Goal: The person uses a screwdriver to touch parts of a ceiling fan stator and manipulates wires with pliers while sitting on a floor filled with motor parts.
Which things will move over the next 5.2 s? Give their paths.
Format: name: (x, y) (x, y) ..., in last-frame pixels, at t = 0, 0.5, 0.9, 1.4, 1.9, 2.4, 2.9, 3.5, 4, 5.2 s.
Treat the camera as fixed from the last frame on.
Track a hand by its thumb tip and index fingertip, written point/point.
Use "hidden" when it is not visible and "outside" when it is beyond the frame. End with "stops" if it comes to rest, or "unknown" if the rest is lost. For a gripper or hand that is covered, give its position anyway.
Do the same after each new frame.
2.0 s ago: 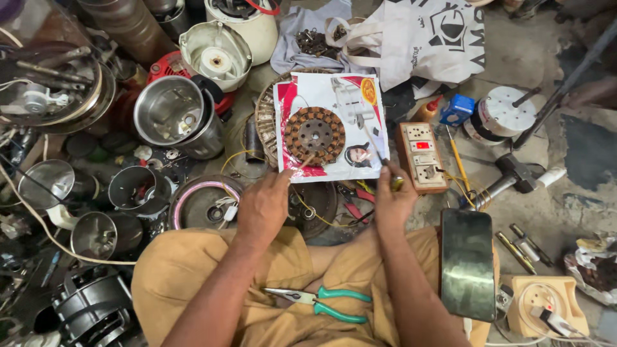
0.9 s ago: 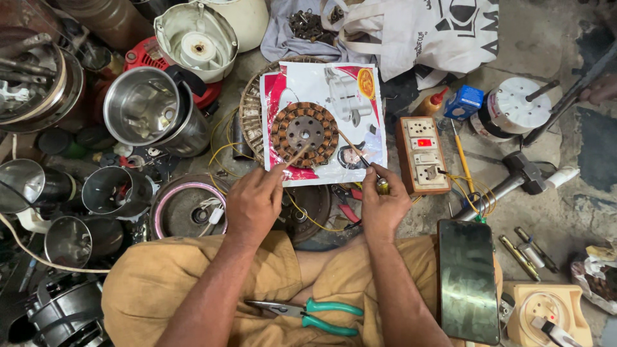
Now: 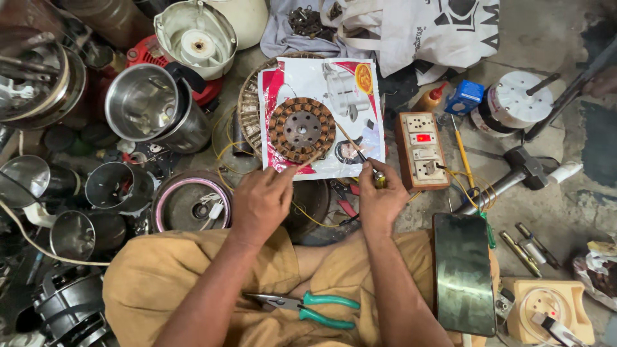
yellow-handled screwdriver with test probe: (365, 161) (364, 162) (364, 162) (362, 162) (362, 162) (363, 172) (360, 164) (379, 167) (384, 172) (378, 172)
thin test probe with yellow wire: (306, 164) (312, 161) (313, 161) (294, 156) (294, 156) (296, 157) (298, 181) (263, 176) hidden hidden
left hand: (287, 182)/(291, 165) (298, 180)/(300, 165) (300, 180)/(303, 165) (281, 178)/(280, 164) (281, 179)/(281, 164) (282, 177)/(283, 163) (282, 202)/(285, 186) (272, 183)/(270, 179) (316, 174)/(313, 151) (312, 165)/(305, 164)
right hand: (368, 165)/(372, 162) (366, 165)/(371, 161) (365, 166)/(369, 162) (364, 166)/(369, 162) (363, 165)/(368, 163) (366, 176)/(371, 173) (362, 167)/(366, 163) (376, 166)/(372, 166) (385, 175)/(375, 178) (380, 174)/(371, 179)

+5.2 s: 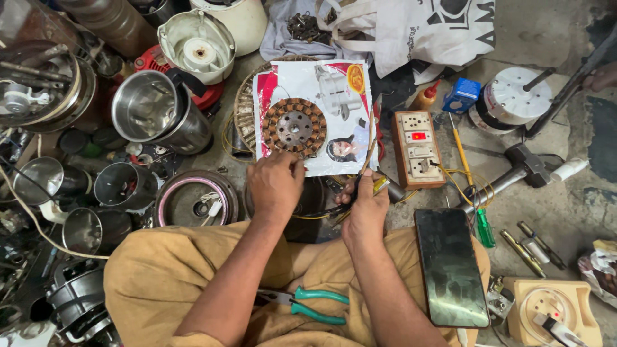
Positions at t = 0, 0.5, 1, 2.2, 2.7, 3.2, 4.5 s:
yellow-handled screwdriver with test probe: (367, 168) (360, 169) (352, 166) (346, 162) stops
thin test probe with yellow wire: hidden hidden (279, 163) (291, 178) (289, 174) stops
left hand: (301, 162)/(295, 160) (297, 166)/(299, 169) (278, 186)/(276, 184) (287, 195)/(286, 185) stops
right hand: (368, 170)/(360, 175) (360, 173)/(355, 177) (351, 170)/(351, 173) (346, 166)/(349, 159) stops

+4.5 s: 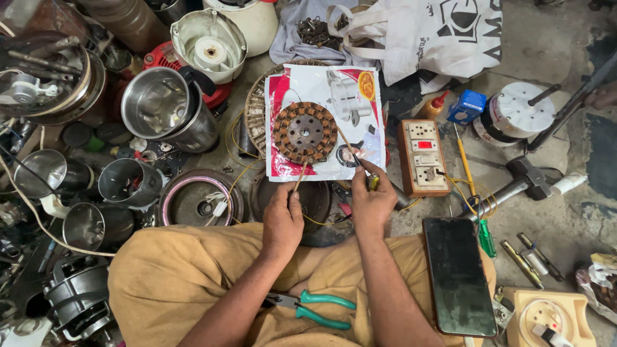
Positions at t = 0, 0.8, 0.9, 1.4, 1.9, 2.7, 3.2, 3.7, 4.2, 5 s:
thin test probe with yellow wire: (300, 176) (301, 177) (301, 177) (301, 177) (301, 176) (296, 153) (296, 174) (294, 179) (294, 174) (292, 179)
left hand: (295, 194)/(294, 185) (295, 193)/(294, 184) (295, 193)/(294, 184) (295, 194)/(293, 185) (295, 193)/(295, 181) (282, 173)/(282, 161) (278, 194)/(281, 180) stops

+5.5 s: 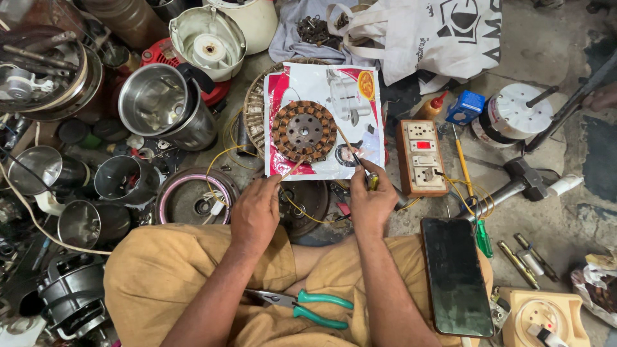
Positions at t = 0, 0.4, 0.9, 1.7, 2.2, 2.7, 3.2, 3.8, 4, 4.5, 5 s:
right hand: (359, 167)/(364, 162) (360, 168)/(365, 162) (360, 170)/(364, 163) (359, 169)/(362, 162) (360, 169)/(363, 162) (355, 169)/(361, 159) (353, 159)/(358, 149) stops

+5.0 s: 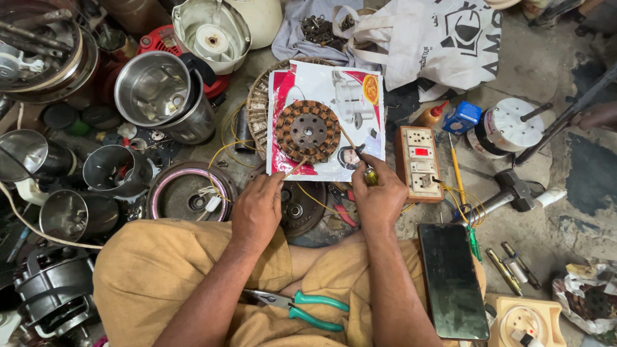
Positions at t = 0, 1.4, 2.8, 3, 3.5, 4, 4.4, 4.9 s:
thin test probe with yellow wire: (296, 168) (295, 168) (298, 152) (299, 152) (302, 169) (299, 171) (296, 170) (296, 176)
left hand: (280, 187)/(281, 174) (279, 187)/(280, 173) (280, 175)/(284, 158) (282, 173)/(285, 155) (282, 189)/(288, 173) (279, 194)/(286, 176) (278, 190)/(282, 173) (285, 193)/(284, 183)

